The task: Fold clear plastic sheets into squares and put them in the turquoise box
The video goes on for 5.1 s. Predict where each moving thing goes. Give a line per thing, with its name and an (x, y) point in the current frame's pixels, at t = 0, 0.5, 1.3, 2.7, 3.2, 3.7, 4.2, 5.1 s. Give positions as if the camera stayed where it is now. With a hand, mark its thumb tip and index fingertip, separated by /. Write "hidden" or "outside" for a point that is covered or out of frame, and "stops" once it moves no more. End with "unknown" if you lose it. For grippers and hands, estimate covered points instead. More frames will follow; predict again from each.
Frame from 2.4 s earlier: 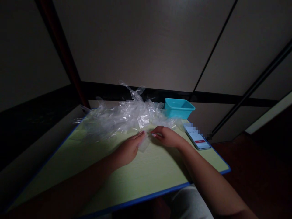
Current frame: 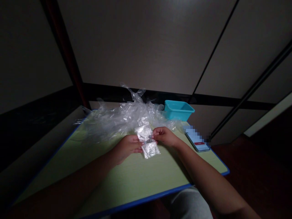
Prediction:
folded clear plastic sheet: (147, 141) (145, 139) (145, 142) (140, 144) (142, 144) (140, 145) (138, 142) (140, 146)
left hand: (147, 143)/(149, 141) (146, 141)/(145, 138) (141, 131)/(142, 133) (138, 135)/(136, 137) (147, 148)/(146, 145) (140, 136)/(140, 129) (138, 135)/(139, 130) (141, 141)/(141, 128)
right hand: (151, 138)/(154, 139) (152, 140)/(153, 136) (151, 142)/(152, 140) (153, 150)/(141, 153) (154, 149)/(144, 154) (153, 150)/(139, 152) (149, 151)/(136, 151) (147, 151)/(137, 151)

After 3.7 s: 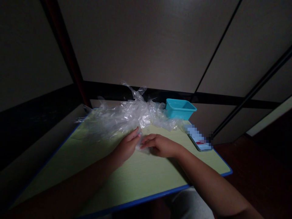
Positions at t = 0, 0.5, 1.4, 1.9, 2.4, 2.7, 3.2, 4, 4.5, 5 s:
left hand: (141, 135)/(141, 128) (139, 133)/(139, 128) (142, 140)/(142, 126) (140, 139)/(141, 127) (142, 140)/(141, 126) (140, 143)/(142, 127) (138, 141)/(142, 127) (140, 144)/(145, 129) (140, 147)/(149, 133) (135, 150)/(151, 139)
right hand: (154, 149)/(140, 151) (150, 149)/(137, 150) (148, 150)/(138, 150) (150, 148)/(140, 147) (147, 150)/(140, 148) (148, 151)/(139, 148) (152, 144)/(149, 143) (146, 145)/(149, 144) (149, 144)/(149, 144) (149, 143)/(150, 143)

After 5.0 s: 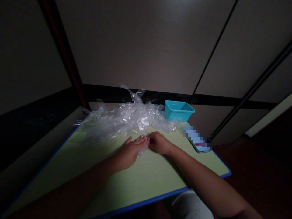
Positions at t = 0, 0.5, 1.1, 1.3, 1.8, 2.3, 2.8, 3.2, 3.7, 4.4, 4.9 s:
folded clear plastic sheet: (144, 147) (144, 147) (143, 147) (142, 148) (143, 148) (143, 148) (141, 149) (143, 147) (137, 146) stops
left hand: (134, 153)/(150, 142) (133, 153)/(149, 142) (135, 152)/(149, 145) (134, 155)/(147, 141) (141, 149)/(146, 141) (141, 152)/(146, 142) (142, 152)/(145, 141) (142, 147)/(145, 137) (153, 164)/(155, 145) (156, 167)/(155, 146) (157, 165)/(152, 145)
right hand: (148, 145)/(149, 145) (154, 142)/(148, 143) (152, 144)/(147, 148) (152, 145)/(146, 148) (152, 144)/(147, 149) (154, 144)/(143, 146) (153, 162)/(140, 154) (155, 167)/(142, 157) (153, 173)/(143, 165) (155, 175)/(140, 163) (154, 175)/(138, 159)

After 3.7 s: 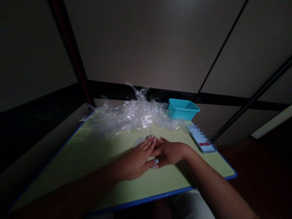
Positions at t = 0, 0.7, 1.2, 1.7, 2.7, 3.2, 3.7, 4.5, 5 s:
folded clear plastic sheet: (141, 143) (140, 144) (140, 143) (139, 142) (148, 146) (146, 144) (143, 144) (144, 144) (147, 144)
left hand: (156, 162)/(158, 143) (159, 164)/(158, 144) (160, 163)/(156, 143) (159, 161)/(153, 142) (155, 155)/(148, 141) (143, 146)/(142, 135) (146, 148)/(139, 134) (147, 149)/(137, 134) (141, 141)/(144, 133)
right hand: (157, 171)/(146, 162) (158, 172)/(144, 160) (158, 172)/(142, 156) (157, 173)/(142, 156) (156, 172)/(145, 159) (159, 170)/(145, 154) (147, 148)/(142, 137) (147, 143)/(145, 133) (151, 141)/(147, 133)

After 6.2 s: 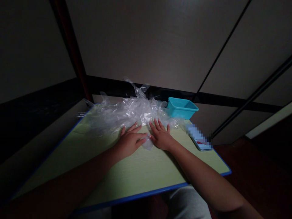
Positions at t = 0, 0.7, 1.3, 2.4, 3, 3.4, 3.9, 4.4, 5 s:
left hand: (145, 140)/(147, 135) (146, 140)/(146, 139) (145, 141)/(146, 140) (147, 150)/(147, 138) unknown
right hand: (150, 136)/(150, 123) (147, 140)/(149, 124) (144, 148)/(146, 125) (147, 147)/(146, 127) (153, 139)/(150, 127) (153, 137)/(150, 126) (150, 134)/(150, 123) stops

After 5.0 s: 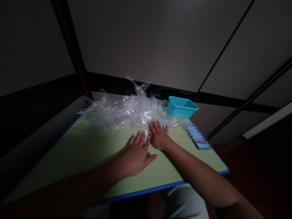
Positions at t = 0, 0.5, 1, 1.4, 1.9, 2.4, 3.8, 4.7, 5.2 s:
left hand: (157, 156)/(151, 138) (154, 154)/(144, 137) (152, 151)/(146, 135) (152, 149)/(145, 136) (148, 139)/(143, 128) (153, 148)/(155, 136) (150, 144)/(149, 133) (137, 136)/(142, 126) (137, 138)/(140, 129)

